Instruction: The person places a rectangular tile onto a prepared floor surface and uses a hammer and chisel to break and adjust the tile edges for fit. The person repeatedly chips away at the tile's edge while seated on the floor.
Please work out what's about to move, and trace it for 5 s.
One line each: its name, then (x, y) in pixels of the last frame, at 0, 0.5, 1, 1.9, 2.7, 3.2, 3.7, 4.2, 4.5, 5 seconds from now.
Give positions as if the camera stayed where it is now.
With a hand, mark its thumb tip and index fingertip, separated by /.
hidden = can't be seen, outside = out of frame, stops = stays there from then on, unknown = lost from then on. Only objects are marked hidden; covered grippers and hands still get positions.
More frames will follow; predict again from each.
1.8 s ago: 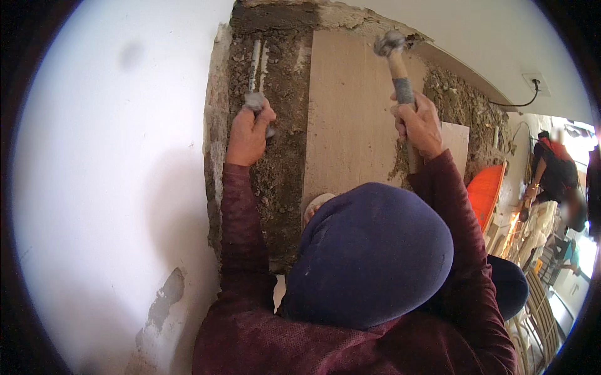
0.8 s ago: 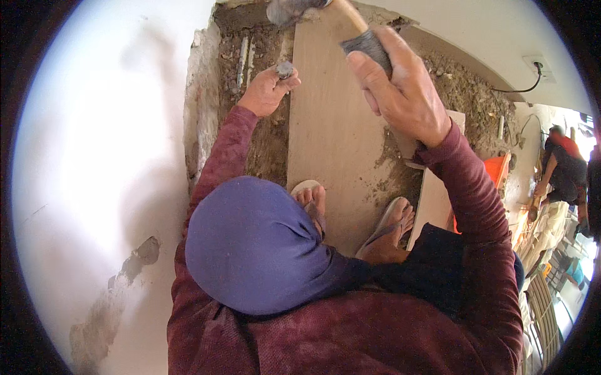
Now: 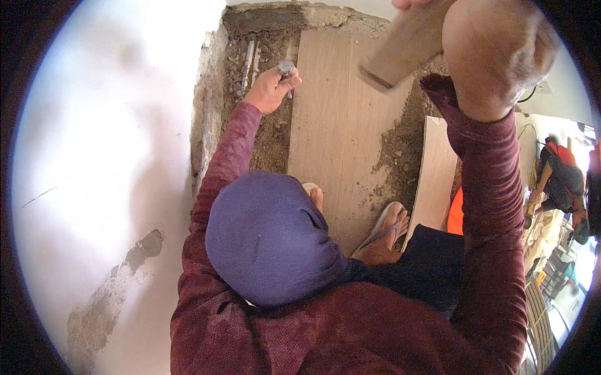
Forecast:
wooden-handled hammer with taped grip: (413, 42) (415, 58) (421, 79) (354, 90) (436, 70) (405, 103) (360, 28) (356, 70) (399, 68) (364, 76)
steel chisel: (287, 77) (290, 75) (287, 75) (289, 73) (292, 76) (277, 80) (285, 78) (285, 74) (260, 81) (273, 95)
left hand: (301, 80)/(291, 82) (303, 80)/(291, 82) (298, 80)/(289, 81) (304, 74)/(294, 76) (305, 78)/(294, 79) (290, 79)/(283, 80) (299, 78)/(288, 81) (293, 72)/(287, 75) (249, 58)/(253, 74) (282, 91)/(279, 100)
right hand: (382, 47)/(380, 10) (392, 19)/outside (377, 26)/outside (347, 91)/(355, 70) (384, 18)/outside (355, 34)/(354, 17) (336, 34)/(343, 10) (349, 68)/(353, 49) (376, 52)/(380, 54) (341, 69)/(353, 63)

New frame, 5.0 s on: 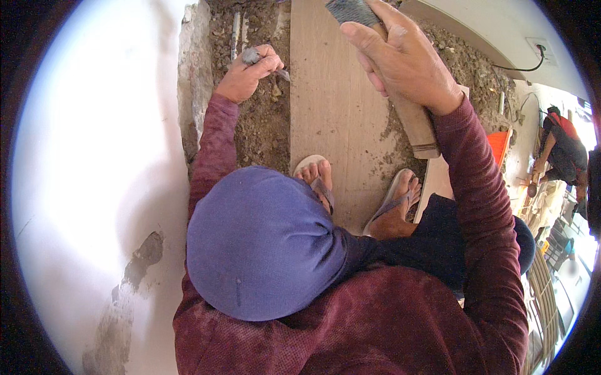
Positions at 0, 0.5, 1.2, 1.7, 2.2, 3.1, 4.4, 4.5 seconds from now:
wooden-handled hammer with taped grip: (376, 33) (415, 19) (331, 50) (405, 2) outside (318, 1) (364, 15) (380, 31)
steel chisel: (265, 65) (271, 56) (274, 61) (268, 50) (268, 48) (266, 48) (286, 31) (290, 38)
left hand: (275, 58)/(272, 69) (285, 52)/(278, 61) (283, 54)/(275, 63) (269, 33)/(269, 43) (272, 30)/(273, 41) (277, 41)/(273, 50) (299, 22)/(288, 34) (298, 21)/(288, 34)
right hand: (349, 25)/(359, 19) (348, 3)/outside (316, 60)/(324, 42) outside outside (327, 11)/outside (356, 27)/(349, 7) (364, 34)/(366, 15)

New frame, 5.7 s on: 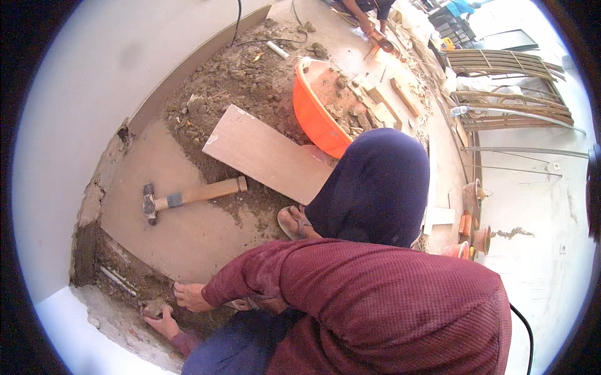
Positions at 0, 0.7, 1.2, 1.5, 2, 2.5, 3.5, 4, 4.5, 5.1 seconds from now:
wooden-handled hammer with taped grip: (188, 196) (188, 196) (188, 196) (188, 196) (189, 189) (191, 189) (144, 216) (132, 242) stops
steel chisel: hidden (144, 289) (171, 309) (147, 314) (137, 307) (106, 265) (106, 266) (117, 258) (118, 254) (108, 248)
chunk of broken mortar: (155, 307) (175, 248) (375, 73) hidden hidden hidden hidden hidden hidden hidden
left hand: (162, 308)/(145, 306) (155, 283)/(151, 273) (184, 301)/(169, 302) (157, 302)/(147, 311) (140, 297)/(139, 304) (100, 259)/(105, 260) (107, 259)/(110, 261) (120, 252)/(119, 255) (119, 250)/(118, 254) (117, 245)/(116, 247)
right hand: (197, 307)/(191, 302) (168, 255)/(156, 259) (362, 71)/(356, 67) (250, 125)/(234, 120) (215, 195)/(199, 183) (195, 195)/(192, 178) (146, 236)/(143, 222) (133, 258)/(120, 237) (128, 258)/(112, 239) (127, 253)/(111, 230)

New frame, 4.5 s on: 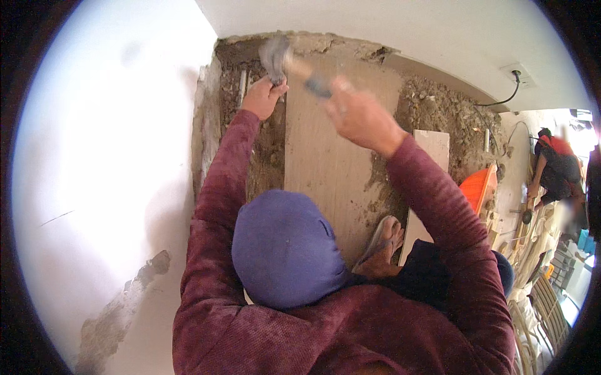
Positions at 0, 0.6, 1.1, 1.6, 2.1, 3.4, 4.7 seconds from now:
wooden-handled hammer with taped grip: (333, 96) (332, 98) (412, 42) (431, 1) (396, 41) (421, 11) (358, 95)
right hand: (328, 101)/(337, 80) (327, 98)/(335, 76) (336, 76)/(346, 47) (425, 35)/(424, 9) (415, 15)/outside (348, 66)/(354, 51) (357, 112)/(359, 99)

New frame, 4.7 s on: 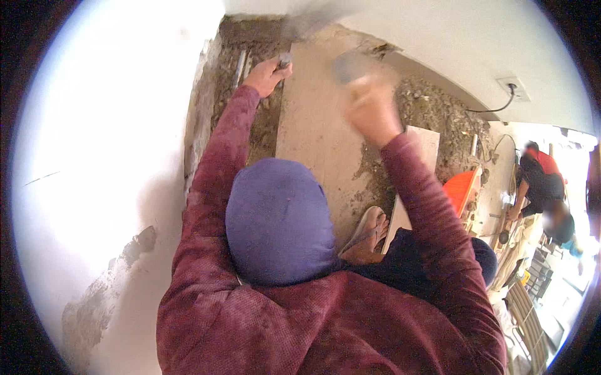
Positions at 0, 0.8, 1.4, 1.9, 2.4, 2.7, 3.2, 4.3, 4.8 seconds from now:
wooden-handled hammer with taped grip: (357, 84) (356, 76) (351, 75) (341, 93) (337, 97) (356, 100) (337, 89) (363, 118) (362, 118)
steel chisel: (284, 67) (278, 67) (273, 71) (279, 68) (282, 70) (280, 69) hidden (259, 93) (238, 98)
left hand: (291, 71)/(286, 68) (284, 66)/(279, 64) (280, 72)/(277, 69) (285, 72)/(281, 68) (288, 72)/(279, 70) (285, 75)/(282, 70) (273, 76)/(274, 69) (264, 109)/(256, 86) (267, 118)/(258, 97)
right hand: (357, 100)/(360, 88) (362, 91)/(360, 80) (363, 83)/(359, 71) (342, 115)/(348, 115) (341, 103)/(346, 94) (344, 104)/(346, 91) (334, 97)/(327, 84) (357, 128)/(368, 120) (315, 103)/(307, 108)

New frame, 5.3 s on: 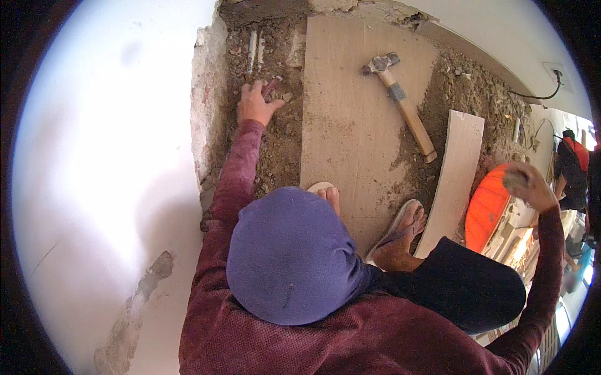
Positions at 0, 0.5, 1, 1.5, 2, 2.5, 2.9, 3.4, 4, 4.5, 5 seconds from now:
wooden-handled hammer with taped grip: (402, 102) (402, 102) (403, 104) (398, 78) (326, 32) (338, 13) (271, 6) (370, 35) (356, 58) (376, 62) (354, 78)
steel chisel: (267, 92) (287, 70) (259, 75) (271, 53) (271, 56) (275, 56) (280, 53) (275, 55) (271, 61) (265, 68) (271, 74)
left hand: (271, 96)/(254, 82) (300, 76)/(296, 81) (247, 56)/(258, 64) (262, 41)/(270, 49) (265, 45)/(272, 54) (277, 49)/(281, 56) (280, 47)/(284, 55) (278, 45)/(281, 53) (271, 54)/(275, 63) (262, 55)/(267, 64) (273, 67)/(274, 76)
right hand: (507, 189)/(504, 172) (509, 211)/(513, 198) (401, 115)/(411, 98) (394, 83)/(404, 76) outside outside (270, 17)/(287, 9) outside (259, 14)/(282, 5) (327, 17)/outside (275, 27)/(289, 3)

